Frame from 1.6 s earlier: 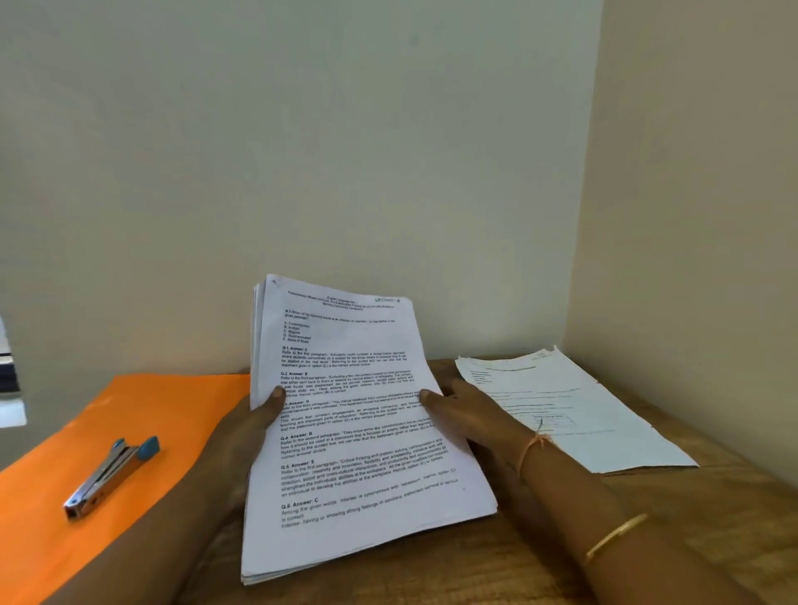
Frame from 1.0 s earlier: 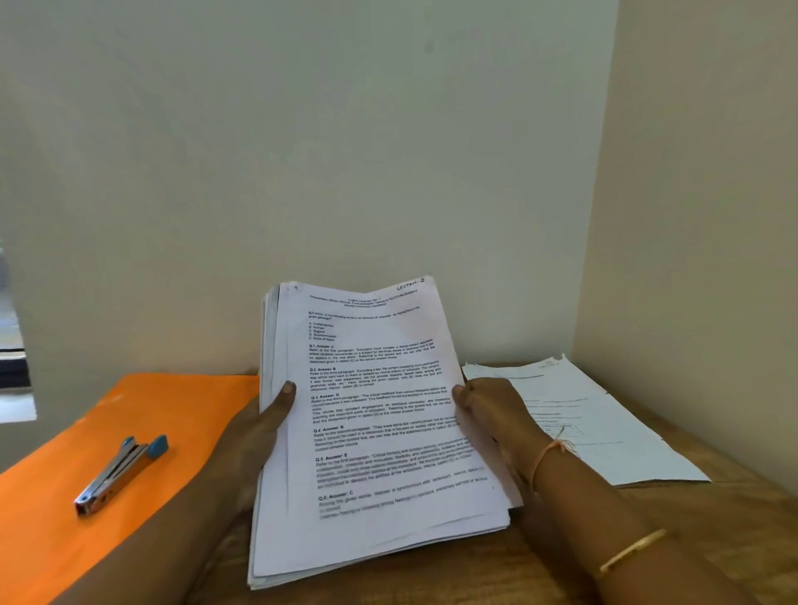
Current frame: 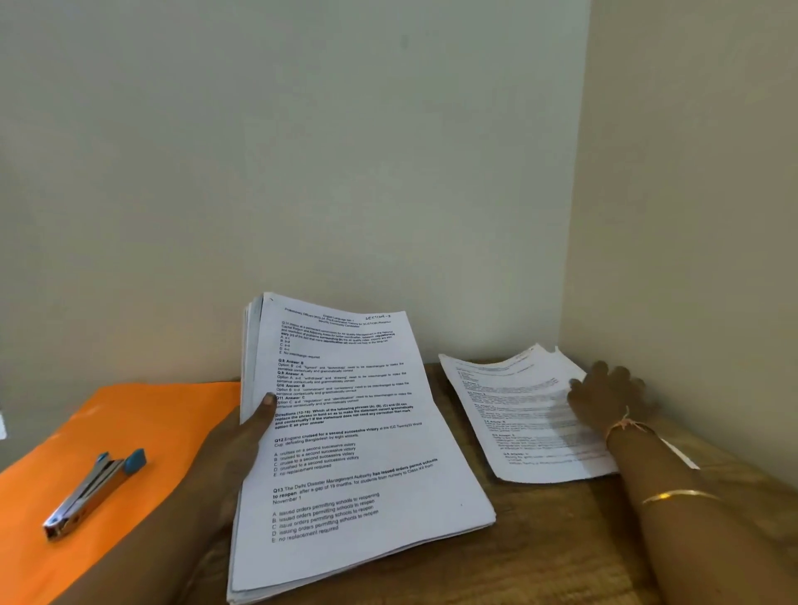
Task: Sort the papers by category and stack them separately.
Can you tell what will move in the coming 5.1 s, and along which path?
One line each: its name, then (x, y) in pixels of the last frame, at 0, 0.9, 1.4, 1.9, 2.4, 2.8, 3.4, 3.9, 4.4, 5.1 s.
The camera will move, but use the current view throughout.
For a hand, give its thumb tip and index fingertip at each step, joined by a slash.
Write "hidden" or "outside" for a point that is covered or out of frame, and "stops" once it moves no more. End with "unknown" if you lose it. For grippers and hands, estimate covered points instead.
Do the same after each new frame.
thick stack of printed papers: (349, 443) (349, 437) (345, 443) (344, 443) (347, 439) (346, 441) (351, 458) (367, 484) (369, 494) (372, 537)
printed answer sheet with paragraphs: (536, 414) (556, 411) (556, 411) (556, 411) hidden hidden hidden hidden hidden hidden
multiple-choice sheet with bold text: (349, 437) (306, 429) (290, 430) (402, 397) (526, 412) (537, 420) (570, 406) (574, 405) (644, 421) (644, 421)
printed sheet with grid diagram: hidden hidden hidden (301, 441) (353, 432) (356, 432) (356, 449) (375, 481) (378, 481) (389, 451)
left hand: (277, 393)/(289, 395) (277, 389)/(287, 393) (273, 385)/(283, 388) (270, 385)/(277, 388) (270, 387)/(277, 386) (272, 387)/(278, 384) (279, 405)/(284, 406) (302, 438)/(271, 401) (339, 453)/(302, 406) (328, 426)/(289, 364)
right hand: (575, 381)/(599, 378) (429, 368)/(446, 400) (435, 388)/(452, 401) (490, 377)/(489, 389) (588, 383)/(583, 383) (476, 372)/(505, 369) (496, 429)/(503, 420) (506, 423)/(512, 412) (419, 418)/(423, 395) (451, 378)/(439, 371)

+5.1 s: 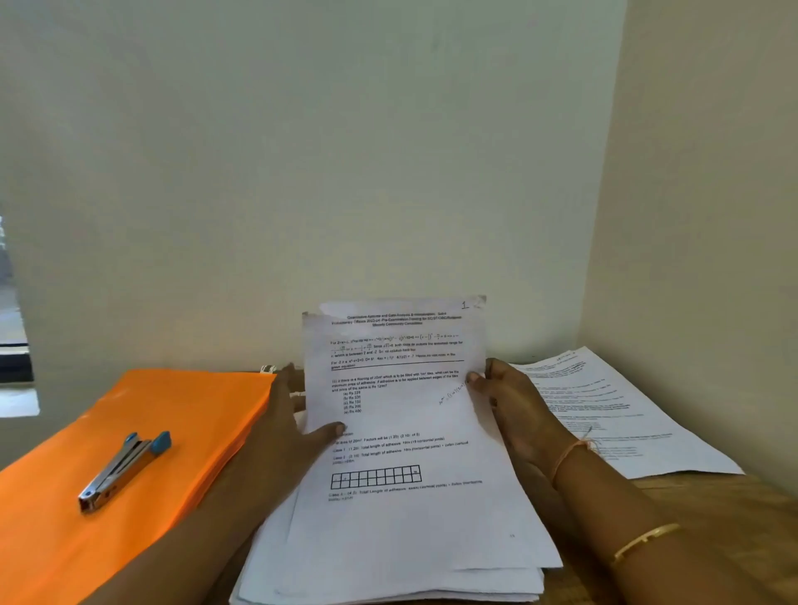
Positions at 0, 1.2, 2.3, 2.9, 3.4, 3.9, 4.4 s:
printed sheet with grid diagram: (405, 449) (531, 399) (495, 410) hidden hidden hidden hidden
question sheet with small dark logo: hidden (350, 467) (364, 422) (384, 420) (500, 366) (527, 349) (537, 351)
math sheet with handwritten notes: hidden hidden hidden hidden (372, 476) (351, 461) (350, 418)
left hand: (347, 421)/(311, 358) (302, 425)/(282, 401) (306, 385)/(303, 374) (318, 387)/(308, 367) (321, 422)/(287, 391) (289, 413)/(278, 422) (276, 377)/(281, 392)
right hand: (468, 381)/(457, 373) (606, 377)/(594, 377) (535, 384)/(524, 381) (477, 339)/(439, 359) (553, 365)/(546, 355) (582, 353)/(578, 344) (590, 353)/(582, 348)

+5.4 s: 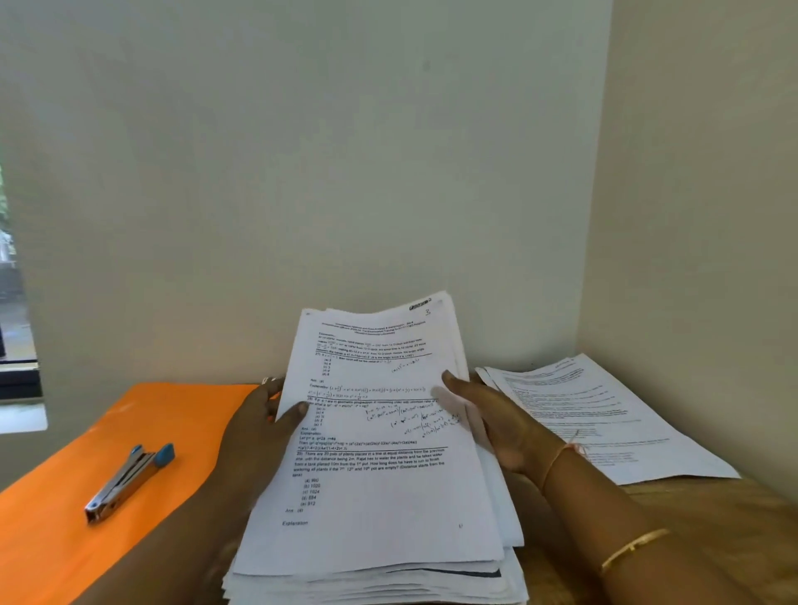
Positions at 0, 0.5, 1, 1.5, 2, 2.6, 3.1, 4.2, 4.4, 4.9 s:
math sheet with handwritten notes: (374, 434) (519, 355) (533, 356) (517, 397) (586, 451) (593, 492) (592, 501) (625, 522) stops
Dressing Table spray cleaning sheet: (431, 539) (431, 539) (366, 471) (358, 475) (359, 474) (361, 475) (361, 465) (434, 401) (477, 400) (482, 398)
Dressing Table makeup preparation sheet: hidden hidden hidden hidden hidden hidden hidden (365, 498) (365, 498) (335, 451)
left hand: (305, 399)/(297, 374) (319, 434)/(282, 411) (308, 448)/(281, 425) (308, 444)/(286, 425) (304, 443)/(286, 421) (303, 442)/(290, 401) (288, 422)/(303, 406) (305, 411)/(296, 391) (337, 465)/(296, 416) (293, 419)/(276, 428)
right hand: (440, 380)/(425, 384) (543, 386)/(538, 377) (555, 387)/(558, 377) (573, 407)/(564, 394) (619, 381)/(624, 387) (597, 458)/(596, 401) (570, 431)/(556, 400) (500, 381)/(487, 373) (538, 392)/(527, 381) (551, 394)/(537, 387)

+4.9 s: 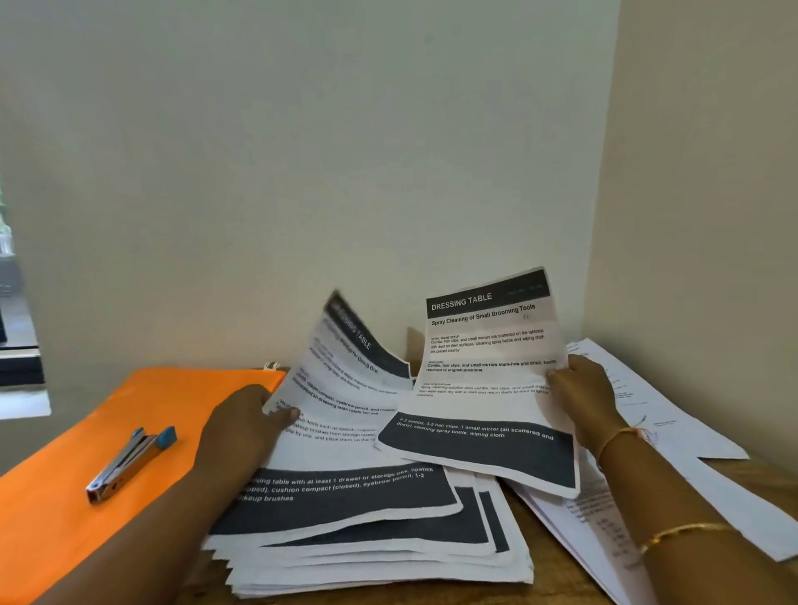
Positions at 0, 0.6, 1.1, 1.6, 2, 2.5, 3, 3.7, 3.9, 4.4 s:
Dressing Table spray cleaning sheet: (486, 380) (533, 348) (545, 330) hidden hidden hidden hidden hidden hidden hidden
Dressing Table makeup preparation sheet: (337, 430) (337, 390) (348, 384) (374, 391) (391, 401) (519, 344) (546, 337) (495, 351) (491, 389) hidden
Dressing Table nail polish sheet: (418, 524) (418, 524) (418, 524) (396, 496) (382, 478) (367, 460) (351, 392) (360, 389) (372, 394) (383, 411)
left hand: (295, 401)/(277, 410) (263, 363)/(264, 397) (269, 361)/(267, 394) (291, 368)/(302, 366) (304, 371)/(301, 372) (311, 431)/(280, 397) (272, 363)/(274, 369) (274, 360)/(276, 367) (284, 364)/(287, 367) (302, 378)/(288, 353)
right hand: (556, 376)/(542, 369) (598, 363)/(585, 356) (583, 364)/(571, 355) (454, 370)/(432, 362) (448, 385)/(434, 369) (552, 369)/(551, 350) (592, 358)/(590, 339) (509, 364)/(504, 348) (464, 381)/(447, 360) (449, 358)/(427, 364)

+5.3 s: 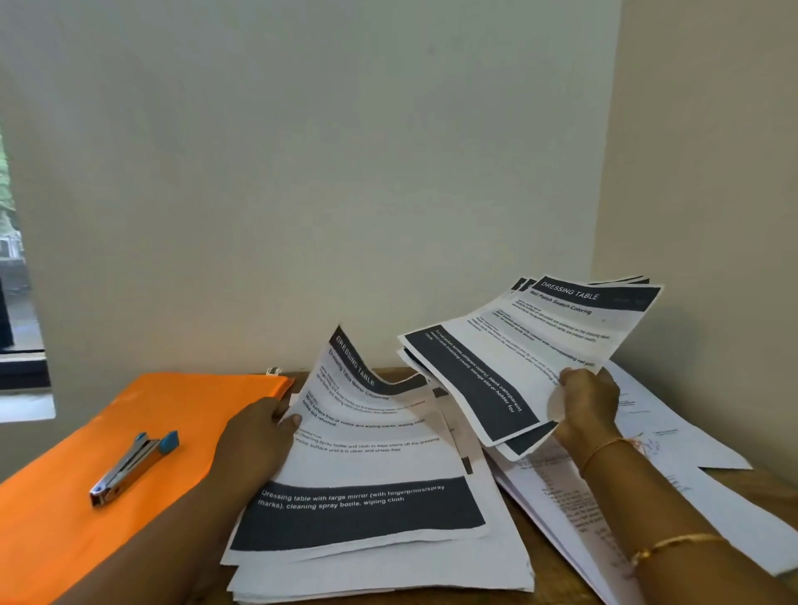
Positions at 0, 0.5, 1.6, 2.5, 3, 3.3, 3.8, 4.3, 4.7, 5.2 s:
Dressing Table nail polish sheet: (536, 349) (568, 349) hidden hidden hidden hidden hidden hidden hidden hidden
Dressing Table mirror cleaning sheet: (362, 455) (358, 415) (383, 419) (531, 348) (528, 349) (522, 355) (546, 348) (496, 357) (480, 356) hidden
3782 egg rack instruction sheet: (399, 568) (399, 568) (399, 568) (399, 568) (370, 481) (340, 439) (345, 411) (350, 404) (377, 411) (390, 421)
left hand: (296, 410)/(291, 422) (282, 370)/(288, 384) (298, 380)/(299, 373) (307, 433)/(293, 431) (317, 444)/(297, 443) (284, 385)/(280, 403) (260, 366)/(266, 390) (261, 367)/(268, 395) (288, 376)/(300, 377) (300, 380)/(299, 367)
right hand: (563, 376)/(569, 355) (600, 377)/(606, 354) (477, 342)/(429, 357) (545, 379)/(542, 368) (541, 379)/(541, 373) (559, 375)/(565, 358) (582, 368)/(591, 348) (512, 366)/(510, 353) (456, 384)/(438, 376) (446, 393)/(433, 374)

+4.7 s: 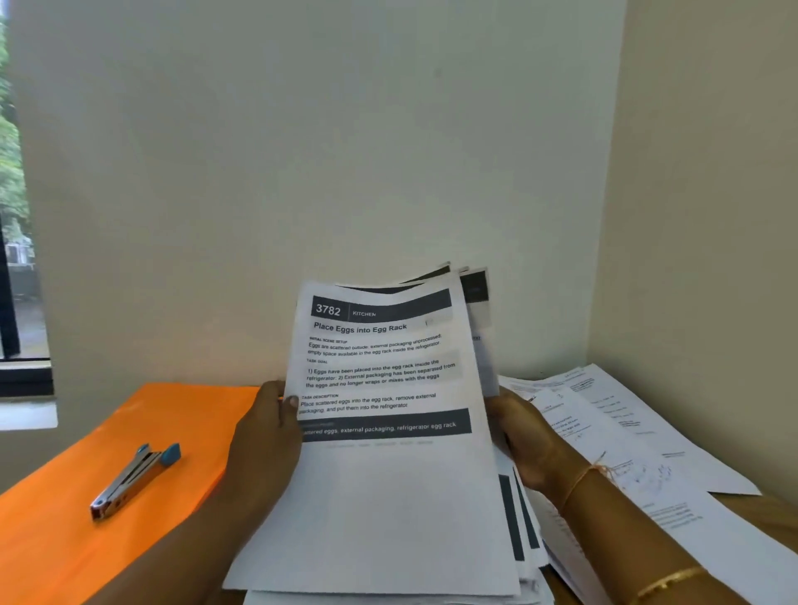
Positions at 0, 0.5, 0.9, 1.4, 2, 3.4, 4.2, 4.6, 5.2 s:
3782 egg rack instruction sheet: (380, 428) (394, 438) (499, 367) (510, 376) (531, 375) (387, 367) (434, 339) (629, 426) (685, 526)
3748 baseboard wiping instruction sheet: (462, 495) (462, 495) (462, 495) (360, 483) (356, 464) (364, 522) (364, 522) (359, 490) (359, 490)
left hand: (292, 390)/(304, 392) (304, 395)/(303, 382) (335, 456)/(298, 431) (301, 425)/(291, 423) (285, 404)/(285, 406) (334, 392)/(322, 353) (328, 380)/(331, 361) (309, 427)/(287, 413) (314, 456)/(284, 419)
right hand: (460, 401)/(441, 393) (449, 410)/(437, 390) (536, 390)/(531, 377) (547, 393)/(552, 376) (576, 391)/(579, 369) (455, 365)/(463, 346) (522, 355)/(506, 352) (717, 415)/(704, 415) (740, 489)/(756, 493)

